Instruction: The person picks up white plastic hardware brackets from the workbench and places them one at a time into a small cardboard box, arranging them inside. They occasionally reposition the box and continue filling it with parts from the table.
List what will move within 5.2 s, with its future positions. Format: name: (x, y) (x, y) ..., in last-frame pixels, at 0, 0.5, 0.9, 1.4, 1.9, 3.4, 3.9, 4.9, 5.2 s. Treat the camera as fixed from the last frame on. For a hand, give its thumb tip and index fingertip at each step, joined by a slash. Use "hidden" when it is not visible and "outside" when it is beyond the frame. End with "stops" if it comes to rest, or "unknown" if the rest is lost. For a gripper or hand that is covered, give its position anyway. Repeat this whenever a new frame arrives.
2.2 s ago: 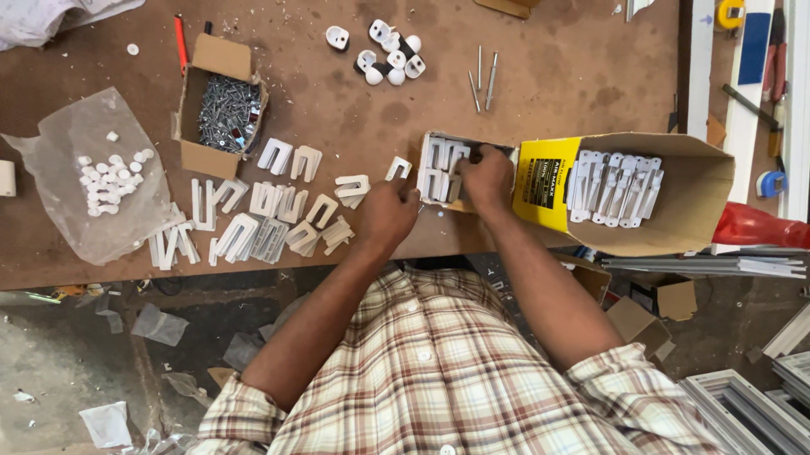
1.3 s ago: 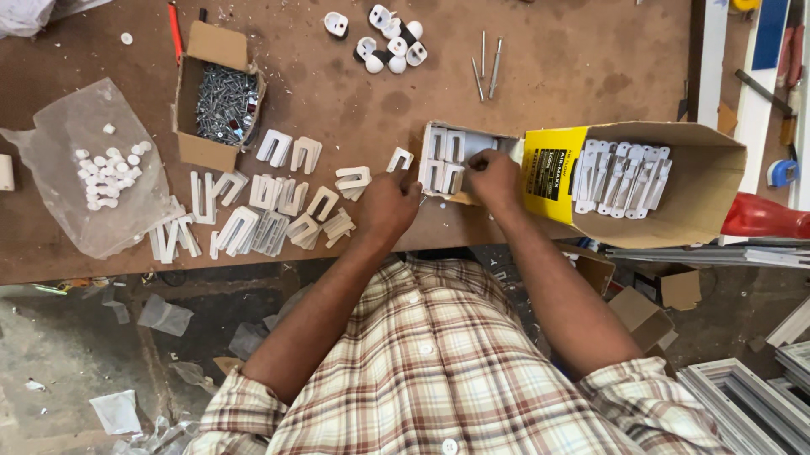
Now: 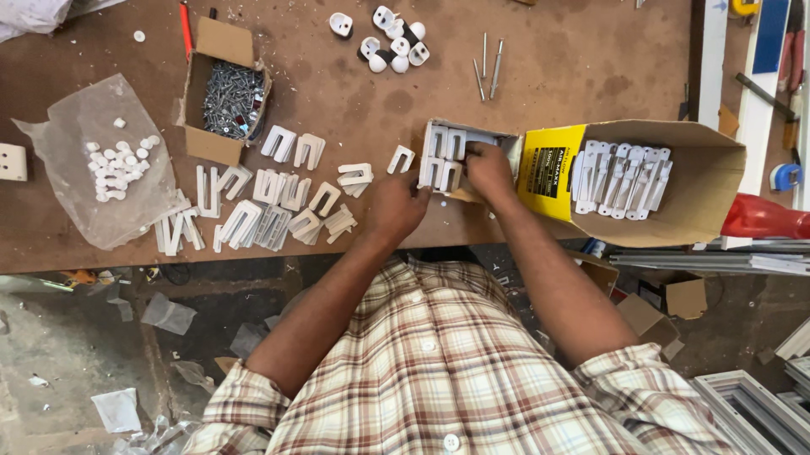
stack of off-white U-shaped brackets: (309, 152) (309, 152) (309, 152) (318, 147) (320, 150) (474, 180) (480, 148) (482, 138) (482, 139)
left hand: (429, 188)/(424, 180) (387, 248)/(376, 227) (228, 339)/(214, 325) (259, 374)/(254, 365) (257, 357)/(251, 348) (461, 197)/(452, 186) (423, 173)/(414, 136) (429, 176)/(423, 135) (429, 176)/(423, 135)
right hand: (472, 158)/(464, 148) (462, 161)/(464, 139) (340, 149)/(333, 131) (332, 144)/(337, 138) (334, 154)/(342, 141) (477, 193)/(482, 179) (477, 157)/(486, 148) (483, 151)/(484, 153) (484, 147)/(485, 147)

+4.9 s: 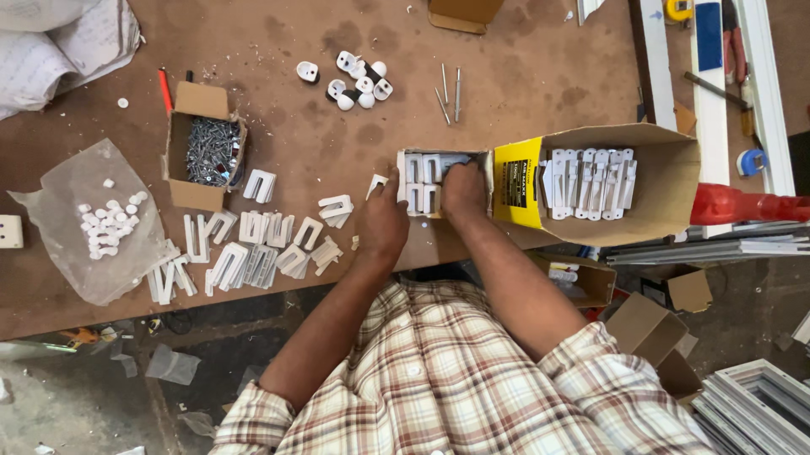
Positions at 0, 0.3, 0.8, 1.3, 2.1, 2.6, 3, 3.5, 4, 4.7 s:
stack of cream U-shaped brackets: (308, 234) (308, 234) (308, 234) (308, 234) (308, 234) (308, 234) (308, 234) (327, 226) (342, 228) (367, 230)
left hand: (404, 205)/(393, 167) (404, 205)/(393, 167) (405, 205)/(395, 169) (398, 213)/(381, 180) (404, 213)/(387, 180) (407, 212)/(387, 180) (386, 271)/(366, 247) (335, 236)/(310, 207) (320, 237)/(308, 209) (378, 237)/(371, 219)
right hand: (455, 174)/(457, 175) (455, 171)/(457, 170) (451, 180)/(456, 178) (446, 185)/(453, 182) (451, 233)/(449, 226) (456, 232)/(455, 225) (471, 232)/(472, 229) (458, 236)/(459, 234) (473, 243)/(474, 241) (434, 253)/(430, 226)

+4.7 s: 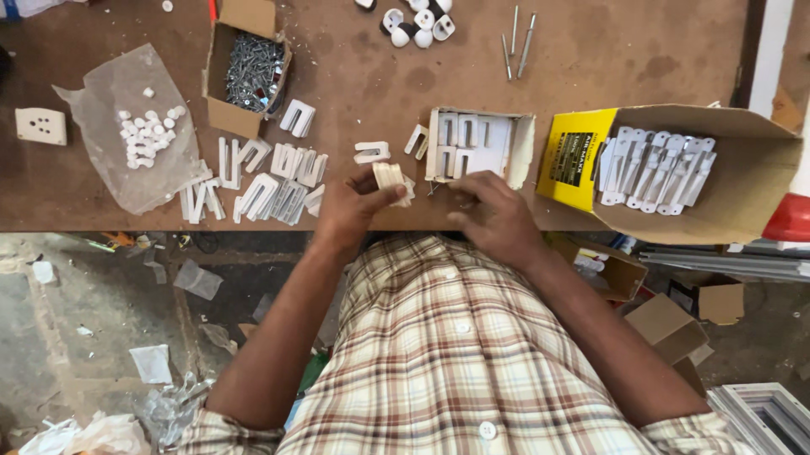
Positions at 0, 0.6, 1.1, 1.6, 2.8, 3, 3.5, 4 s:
stack of cream U-shaped brackets: (390, 181) (440, 195) (497, 155) (490, 165) (501, 165) (500, 164) (497, 164) (491, 165)
left hand: (400, 190)/(396, 170) (443, 215)/(431, 177) (464, 187)/(441, 139) (442, 165)/(433, 155) (449, 165)/(442, 159) stops
right hand: (455, 216)/(456, 187) (437, 211)/(443, 202) (493, 164)/(505, 150) (496, 163)/(507, 156) (510, 162)/(513, 157) (509, 158)/(513, 153) (511, 163)/(509, 162) (509, 151)/(510, 135)

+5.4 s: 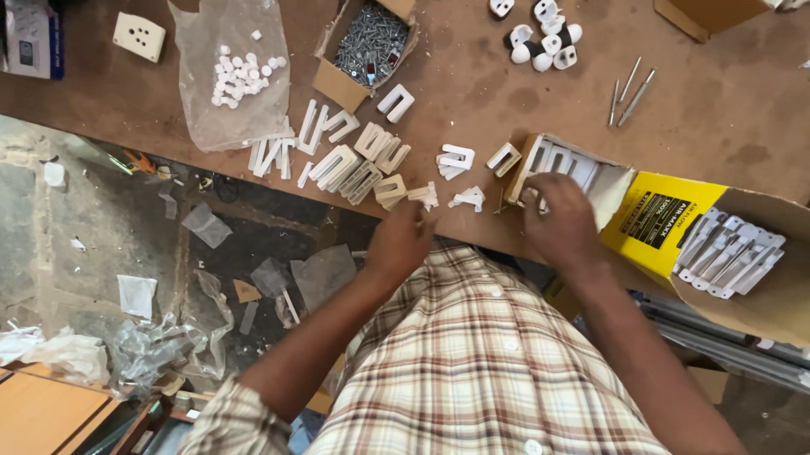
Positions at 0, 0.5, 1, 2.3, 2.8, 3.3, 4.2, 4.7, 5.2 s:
stack of white U-shaped brackets: (340, 125) (340, 125) (348, 121) hidden (339, 112) (481, 191) (531, 209) (535, 215) (570, 184)
thin stack of cream U-shaped brackets: hidden hidden hidden hidden hidden hidden hidden (520, 217) (502, 209)
left hand: (434, 218)/(424, 205) (356, 196)/(347, 184) (342, 117)/(346, 106) (342, 115)/(342, 115) (343, 121)/(336, 103) (482, 203)/(489, 167) (532, 225)/(534, 193) (526, 223)/(530, 196) (511, 209)/(509, 185)
right hand: (527, 193)/(530, 181) (454, 172)/(452, 157) (487, 205)/(489, 195) (598, 267)/(603, 262) (585, 263)/(589, 257) (523, 216)/(513, 209) (525, 235)/(539, 223) (532, 236)/(540, 221) (560, 202)/(582, 192)

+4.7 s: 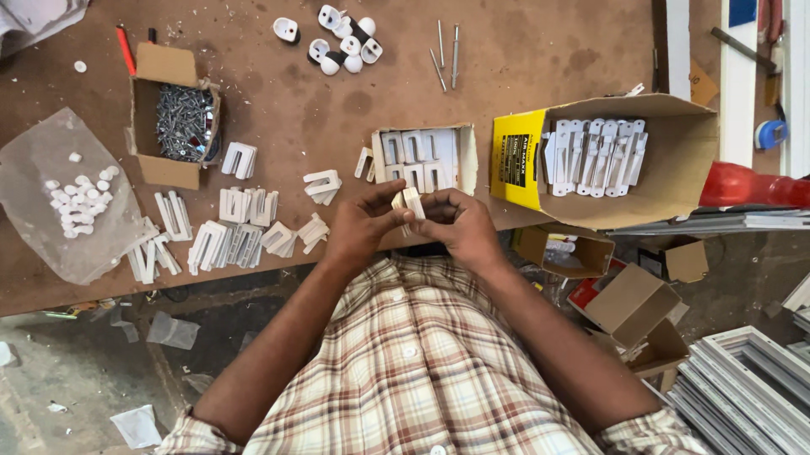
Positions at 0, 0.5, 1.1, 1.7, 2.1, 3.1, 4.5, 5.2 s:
stack of white U-shaped brackets: (413, 202) (434, 158) (439, 140) (445, 136) (447, 137) (431, 141) stops
thin stack of cream U-shaped brackets: (401, 210) (381, 210) (346, 226) (333, 229) (340, 226) (353, 232) (405, 249) (405, 233)
left hand: (407, 214)/(404, 185) (386, 208)/(380, 185) (347, 223)/(347, 202) (334, 225)/(330, 202) (340, 221)/(339, 199) (357, 226)/(354, 206) (404, 238)/(403, 212) (400, 232)/(400, 207)
right hand: (418, 224)/(422, 205) (434, 178)/(450, 159) (442, 151)/(460, 134) (448, 147)/(460, 140) (454, 136)/(461, 132) (418, 152)/(441, 142) (412, 271)/(396, 223) (417, 231)/(417, 212)

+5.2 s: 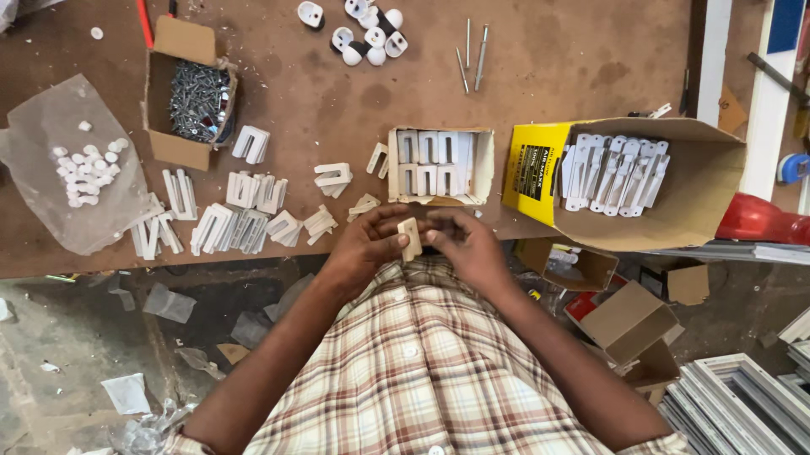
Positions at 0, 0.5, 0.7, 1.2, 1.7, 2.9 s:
thin stack of cream U-shaped brackets: (410, 239) (416, 228) (416, 213) (425, 149) stops
left hand: (405, 238)/(407, 210) (408, 231)/(416, 194) (407, 225)/(412, 184) (370, 240)/(368, 205) (348, 257)/(337, 212) (349, 261)/(347, 229)
right hand: (423, 239)/(425, 218) (429, 238)/(432, 228) (433, 224)/(437, 215) (435, 160)/(440, 159) (427, 150)/(429, 146) (430, 140)/(436, 135)

